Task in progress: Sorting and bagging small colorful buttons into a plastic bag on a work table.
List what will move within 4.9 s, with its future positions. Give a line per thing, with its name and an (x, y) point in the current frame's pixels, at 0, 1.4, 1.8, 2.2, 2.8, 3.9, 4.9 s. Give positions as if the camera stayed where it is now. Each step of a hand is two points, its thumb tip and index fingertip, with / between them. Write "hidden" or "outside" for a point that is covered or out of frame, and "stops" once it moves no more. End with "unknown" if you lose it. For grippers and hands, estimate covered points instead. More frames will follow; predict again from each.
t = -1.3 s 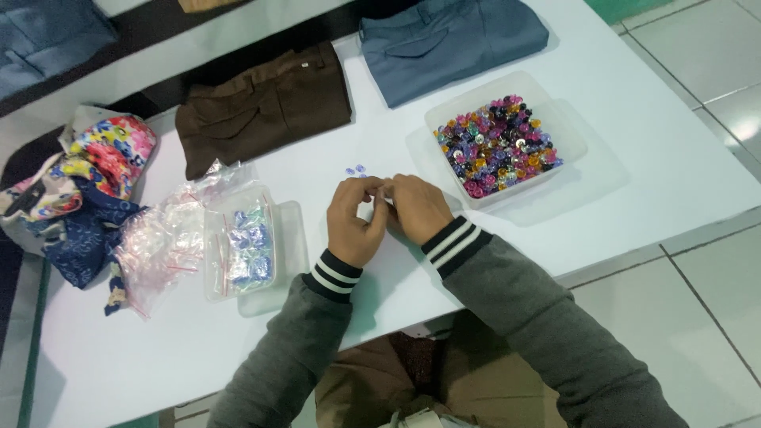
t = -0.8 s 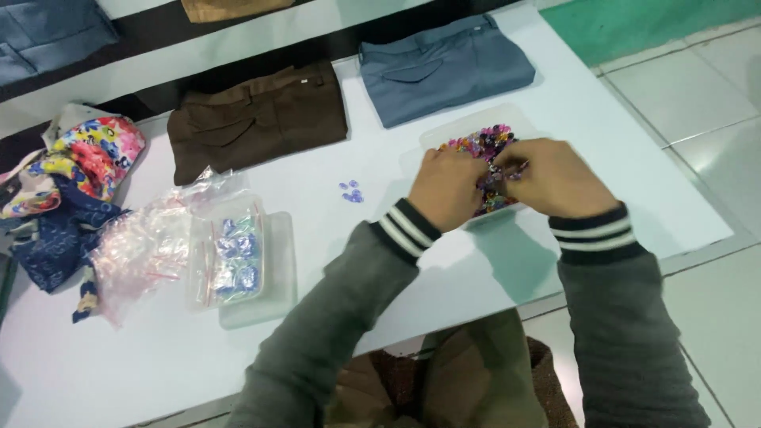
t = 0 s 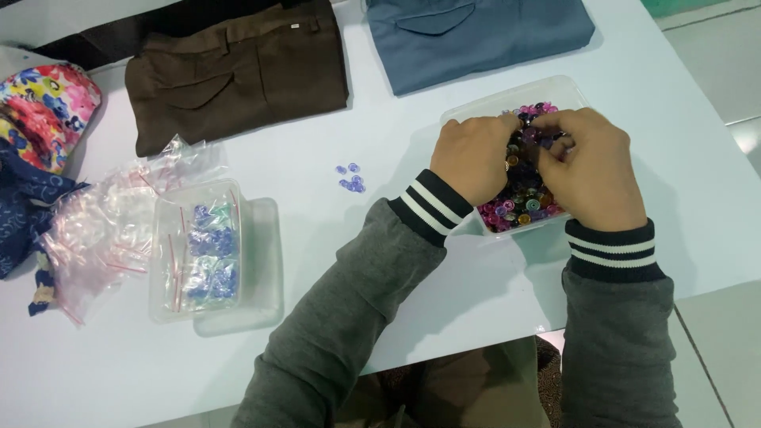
left hand: (485, 156)/(507, 141) (499, 111)/(508, 106) (500, 118)/(505, 104) (490, 117)/(498, 106) (488, 124)/(497, 116) (472, 113)/(478, 101) (348, 220)/(350, 211)
right hand: (543, 151)/(533, 124) (513, 175)/(490, 155) (523, 156)/(514, 139) (503, 180)/(493, 159) (493, 231)/(483, 217) (516, 152)/(523, 147) (389, 229)/(392, 218)

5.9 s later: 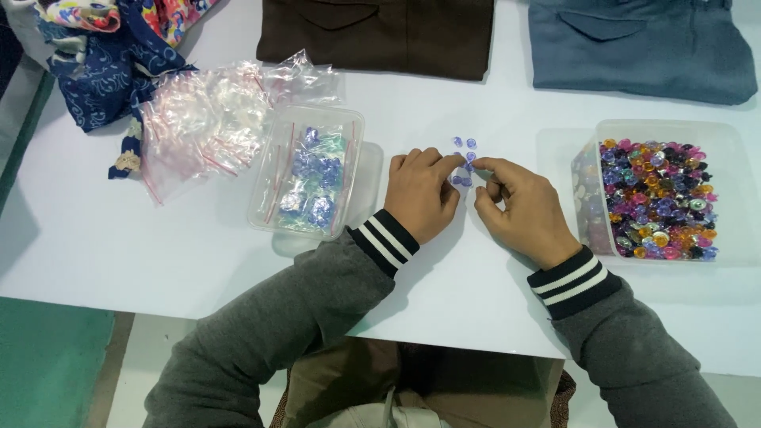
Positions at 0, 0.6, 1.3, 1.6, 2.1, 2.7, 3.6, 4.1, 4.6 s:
small clear zip bag: hidden hidden hidden hidden hidden hidden (183, 130) (358, 136) (474, 73)
left hand: (448, 188)/(461, 164) (451, 178)/(452, 141) (441, 187)/(443, 148) (433, 213)/(435, 186) (383, 288)/(380, 259) (199, 193)/(186, 170) (156, 140)/(156, 133) (342, 174)/(343, 155) (449, 90)/(451, 97)
right hand: (479, 189)/(474, 169) (486, 178)/(482, 151) (488, 190)/(484, 177) (478, 199)/(492, 203) (396, 262)/(418, 282) (245, 273)/(256, 277) (212, 123)/(208, 121) (361, 75)/(363, 94) (497, 83)/(491, 87)

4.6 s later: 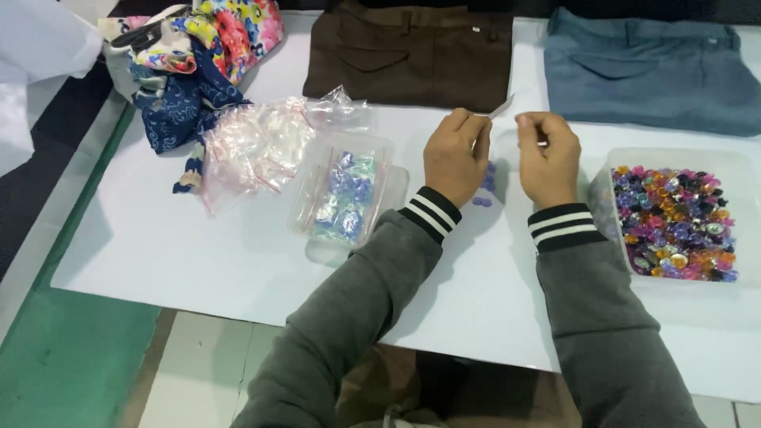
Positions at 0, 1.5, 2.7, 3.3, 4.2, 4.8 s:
small clear zip bag: (505, 109) (484, 118) (491, 120) (508, 131) (505, 103) (497, 111)
left hand: (483, 124)/(485, 130) (496, 152)/(495, 149) (500, 146)/(496, 131) (494, 143)/(498, 132) (498, 129)/(503, 144) (531, 141)/(531, 115)
right hand: (527, 117)/(521, 121) (500, 130)/(494, 160) (507, 140)/(491, 155) (514, 142)/(507, 155) (525, 118)/(506, 132) (522, 121)/(513, 155)

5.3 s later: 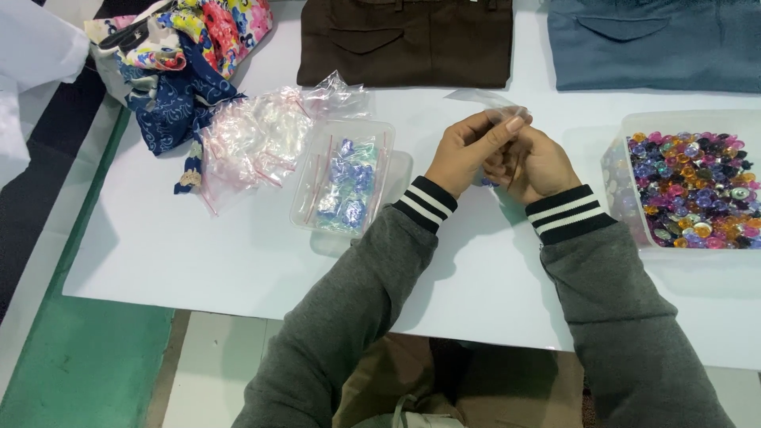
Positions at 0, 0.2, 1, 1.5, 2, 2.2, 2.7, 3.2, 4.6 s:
small clear zip bag: (487, 103) (485, 103) (489, 99) (490, 98) (462, 92) (461, 92) (464, 94) (469, 94) (485, 111)
left hand: (526, 119)/(530, 114) (526, 116)/(528, 111) (516, 116)/(519, 119) (511, 112)/(516, 119) (475, 92)/(486, 112) (474, 92)/(486, 113) (470, 92)/(488, 109) (473, 92)/(489, 105) (499, 107)/(522, 123)
right hand: (499, 118)/(495, 145) (501, 114)/(494, 138) (517, 107)/(514, 117) (508, 105)/(510, 119) (498, 144)/(502, 123) (502, 142)/(497, 131) (503, 152)/(500, 143) (486, 132)/(487, 124) (505, 116)/(509, 113)

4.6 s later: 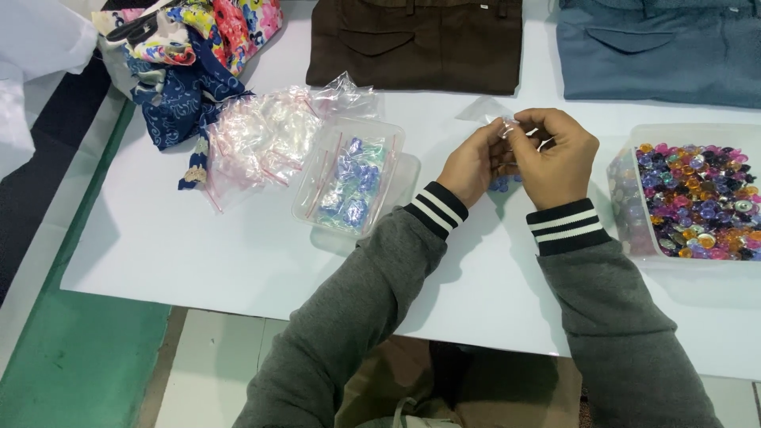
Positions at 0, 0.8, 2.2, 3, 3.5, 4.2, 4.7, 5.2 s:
small clear zip bag: (491, 117) (510, 128) (495, 124) (514, 132) (520, 138) (513, 138) (485, 116) (493, 124)
bunch of small purple buttons: (503, 183) (503, 183) (505, 176) (530, 139) (527, 125) (513, 137) (469, 144) hidden
left hand: (506, 113)/(527, 129) (502, 124)/(499, 156) (516, 126)/(494, 99) (529, 141)/(510, 110) (532, 149)/(520, 122) (528, 149)/(514, 123) (510, 113)/(485, 89) (516, 122)/(493, 99)
right hand: (511, 122)/(515, 119) (527, 120)/(526, 123) (521, 184)/(511, 153) (537, 137)/(533, 131) (531, 128)/(533, 116) (526, 128)/(523, 118) (509, 156)/(513, 144) (505, 171)/(507, 164)

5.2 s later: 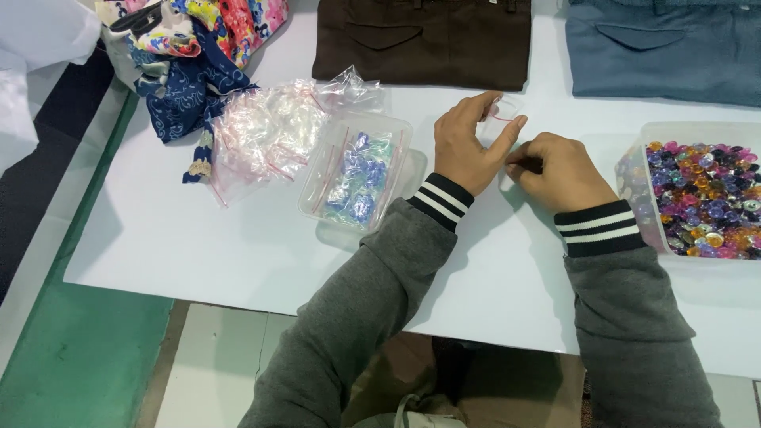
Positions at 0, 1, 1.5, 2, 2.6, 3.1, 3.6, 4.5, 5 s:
small clear zip bag: (499, 121) (523, 127) (514, 124) (520, 129) (523, 131) (531, 134) (509, 145) (518, 154) (521, 147)
left hand: (524, 120)/(500, 96) (540, 141)/(524, 109) (533, 133)/(514, 101) (537, 140)/(520, 106) (537, 143)/(526, 114) (519, 118)/(534, 106) (505, 106)/(521, 106) (509, 112)/(524, 113) (507, 132)/(519, 109)
right hand: (510, 170)/(512, 163) (548, 111)/(559, 99) (548, 124)/(549, 121) (547, 137)/(548, 126) (542, 120)/(540, 110) (552, 111)/(553, 105) (511, 143)/(512, 135) (532, 131)/(538, 113) (534, 130)/(544, 111)

